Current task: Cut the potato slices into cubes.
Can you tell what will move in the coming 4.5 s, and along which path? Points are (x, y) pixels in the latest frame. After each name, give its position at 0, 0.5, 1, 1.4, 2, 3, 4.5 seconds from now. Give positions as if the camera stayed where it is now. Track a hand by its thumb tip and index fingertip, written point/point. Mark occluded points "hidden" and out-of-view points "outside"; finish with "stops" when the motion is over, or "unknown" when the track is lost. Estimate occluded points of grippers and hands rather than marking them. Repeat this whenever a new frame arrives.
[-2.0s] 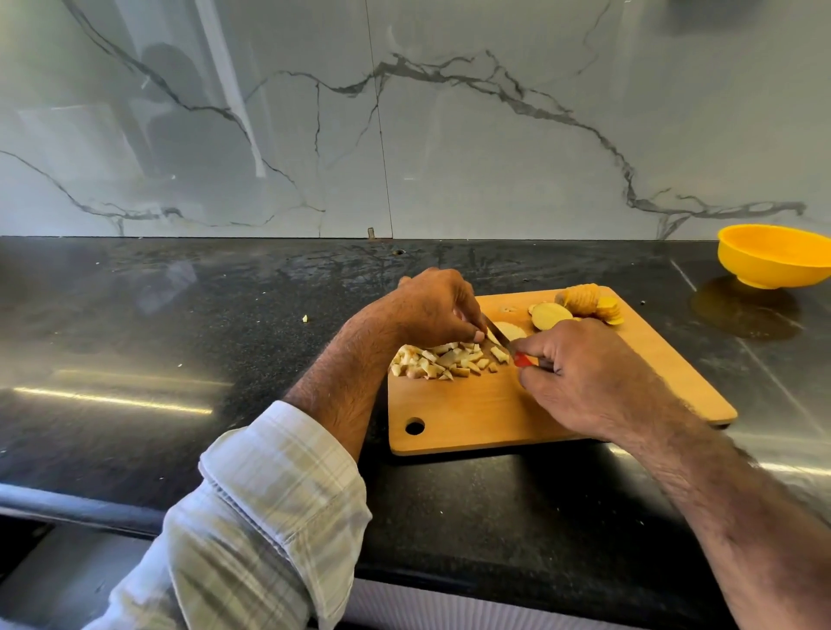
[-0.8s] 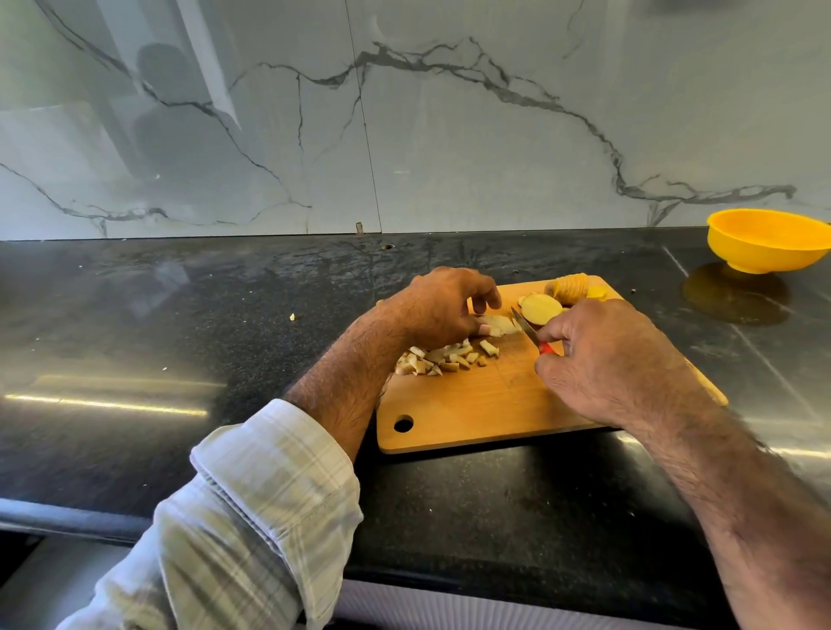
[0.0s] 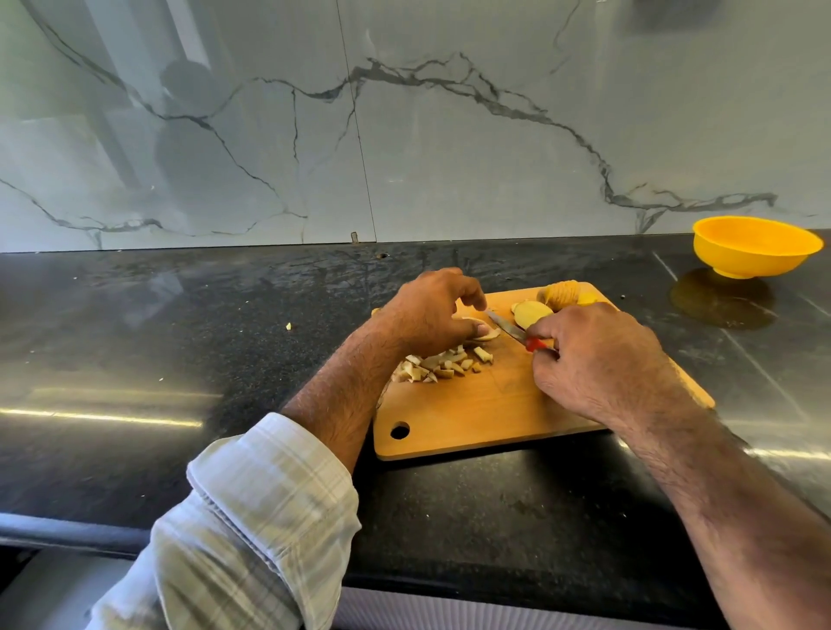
small knife with red handle: (528, 340) (530, 342) (527, 337) (529, 337) (524, 343) (518, 346) (498, 349)
left hand: (486, 325)/(484, 305) (488, 315)/(486, 309) (477, 315)/(485, 315) (479, 315)/(485, 299) (471, 324)/(475, 309) (487, 329)/(481, 306) (477, 329)/(481, 326)
right hand: (532, 344)/(525, 331) (528, 343)/(524, 326) (525, 339)/(524, 329) (525, 345)/(525, 329) (522, 348)/(523, 338) (515, 350)/(517, 332) (493, 365)/(496, 359)

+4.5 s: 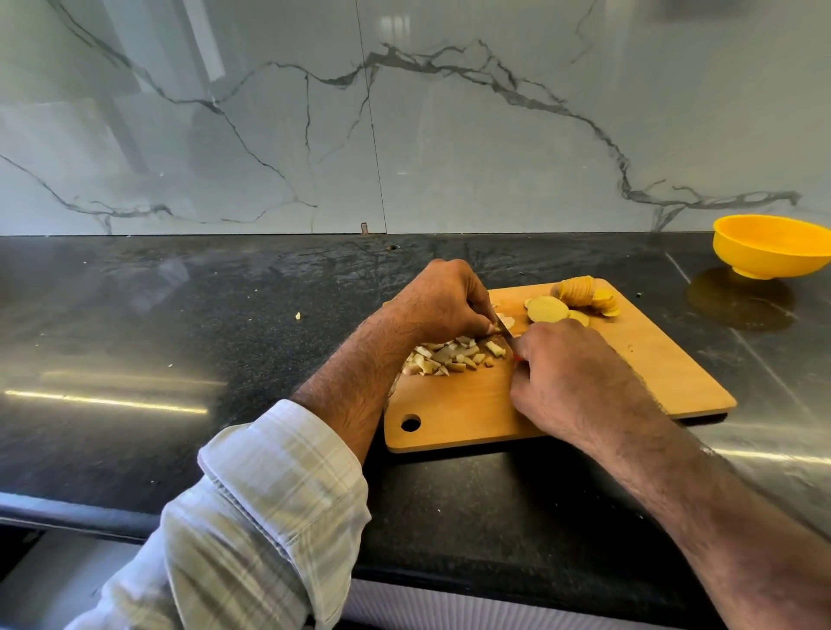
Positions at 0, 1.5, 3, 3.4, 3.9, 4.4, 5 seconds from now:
small knife with red handle: (512, 344) (521, 351) (561, 305) (598, 293) (609, 284) (599, 290) (609, 281)
potato slice: (547, 309) (547, 309) (547, 309) (547, 309) (549, 311) (550, 309) (533, 297)
left hand: (489, 324)/(493, 321) (476, 280)/(471, 282) (467, 269)/(462, 272) (529, 306)/(524, 283) (551, 326)/(558, 275) (540, 307)/(543, 297) (525, 285)/(532, 275)
right hand: (506, 361)/(509, 354) (519, 355)/(512, 339) (573, 307)/(564, 289) (622, 287)/(612, 293) (630, 277)/(619, 290) (617, 283)/(609, 286) (628, 273)/(622, 279)

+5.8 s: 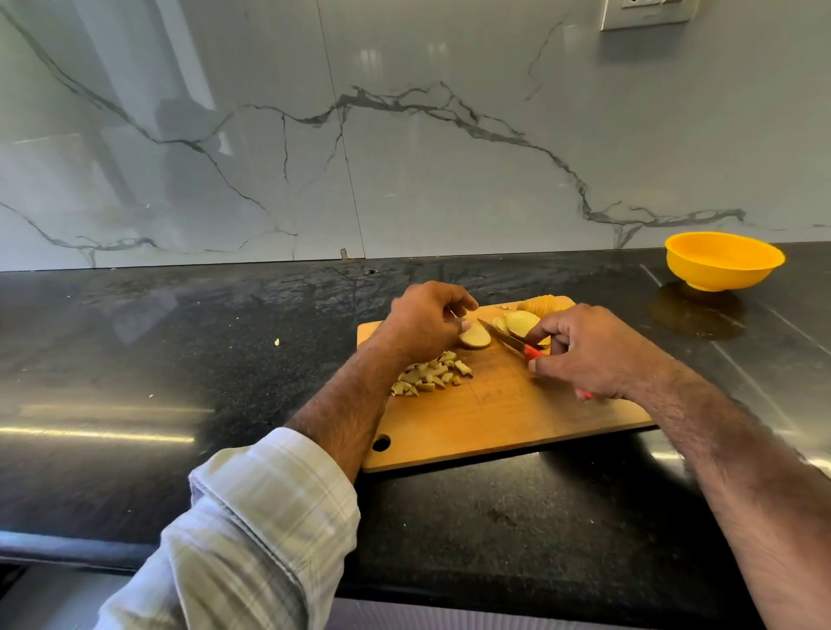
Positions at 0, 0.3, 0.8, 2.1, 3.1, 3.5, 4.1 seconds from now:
small knife with red handle: (526, 349) (523, 355) (513, 358) (506, 366) (501, 359) (504, 361) (506, 367)
left hand: (465, 321)/(475, 307) (485, 336)/(477, 327) (479, 346)/(477, 333) stops
right hand: (529, 362)/(525, 341) (525, 365)/(516, 348) (514, 367)/(501, 354) (506, 374)/(504, 375) (494, 366)/(489, 359) (498, 365)/(493, 360) (507, 371)/(495, 371)

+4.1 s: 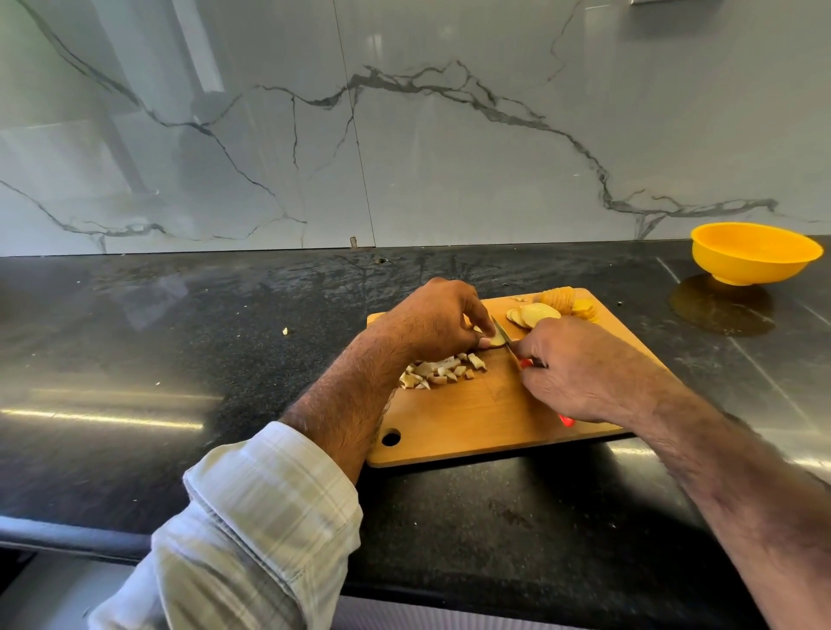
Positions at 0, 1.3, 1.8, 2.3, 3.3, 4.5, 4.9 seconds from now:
small knife with red handle: (522, 361) (518, 358) (515, 362) (514, 347) (505, 347) (540, 350) (537, 353)
left hand: (489, 338)/(492, 329) (488, 337)/(494, 331) (489, 337)/(493, 331) (482, 336)/(484, 328) (475, 335)/(479, 328) (479, 337)/(492, 309) (489, 338)/(489, 315)
right hand: (523, 365)/(511, 365) (510, 363)/(509, 359) (512, 367)/(503, 359) (514, 351)/(510, 356) (504, 351)/(497, 353) (541, 354)/(524, 342) (531, 357)/(516, 332)

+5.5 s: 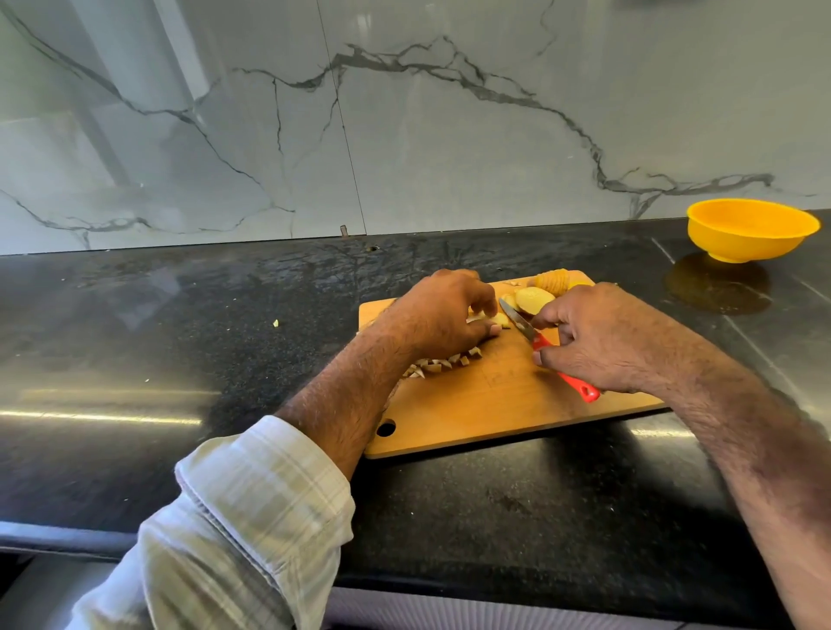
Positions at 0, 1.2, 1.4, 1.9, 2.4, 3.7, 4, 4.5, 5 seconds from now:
small knife with red handle: (538, 339) (525, 340) (521, 345) (518, 335) (514, 346) (502, 339) (503, 346) (501, 329) (494, 348)
left hand: (499, 324)/(495, 312) (496, 320)/(495, 316) (494, 322)/(493, 319) (485, 322)/(488, 318) (487, 322)/(490, 320) (467, 324)/(471, 318) (469, 323)/(475, 321) (463, 320)/(467, 319) (462, 322)/(467, 325)
right hand: (525, 348)/(523, 315) (524, 349)/(524, 353) (517, 356)/(529, 359) (517, 342)/(509, 342) (507, 356)/(503, 344) (500, 344)/(492, 338) (501, 352)/(495, 350) (499, 334)/(494, 339) (492, 352)/(493, 353)

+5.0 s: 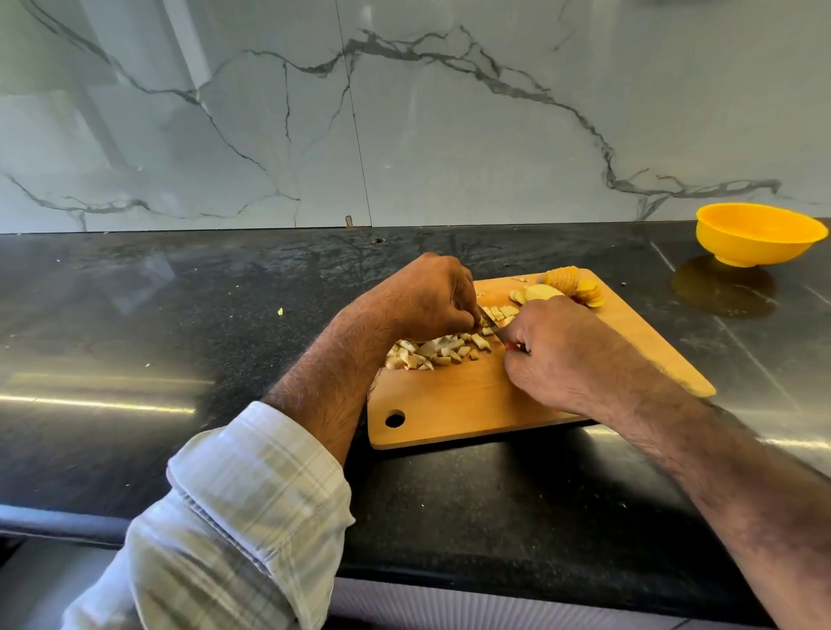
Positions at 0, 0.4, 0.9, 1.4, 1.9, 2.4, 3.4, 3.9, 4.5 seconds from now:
small knife with red handle: (505, 343) (505, 332) (547, 333) (502, 345) (500, 340) (520, 310) (513, 337) (582, 283) (591, 275)
potato slice: (495, 317) (493, 314) (498, 317) (460, 328) hidden hidden hidden hidden hidden
left hand: (471, 316)/(477, 319) (468, 312)/(477, 314) (472, 303)/(484, 289) (421, 278)/(446, 274) (432, 278)/(448, 266) (500, 279)/(481, 243) (437, 268)/(461, 258) (507, 290)/(504, 270) (540, 308)/(544, 284)
right hand: (503, 346)/(504, 347) (500, 337)/(504, 345) (545, 336)/(526, 321) (500, 346)/(479, 329) (502, 342)/(483, 328) (529, 311)/(511, 309) (515, 335)/(500, 322) (582, 278)/(578, 269) (591, 271)/(592, 275)

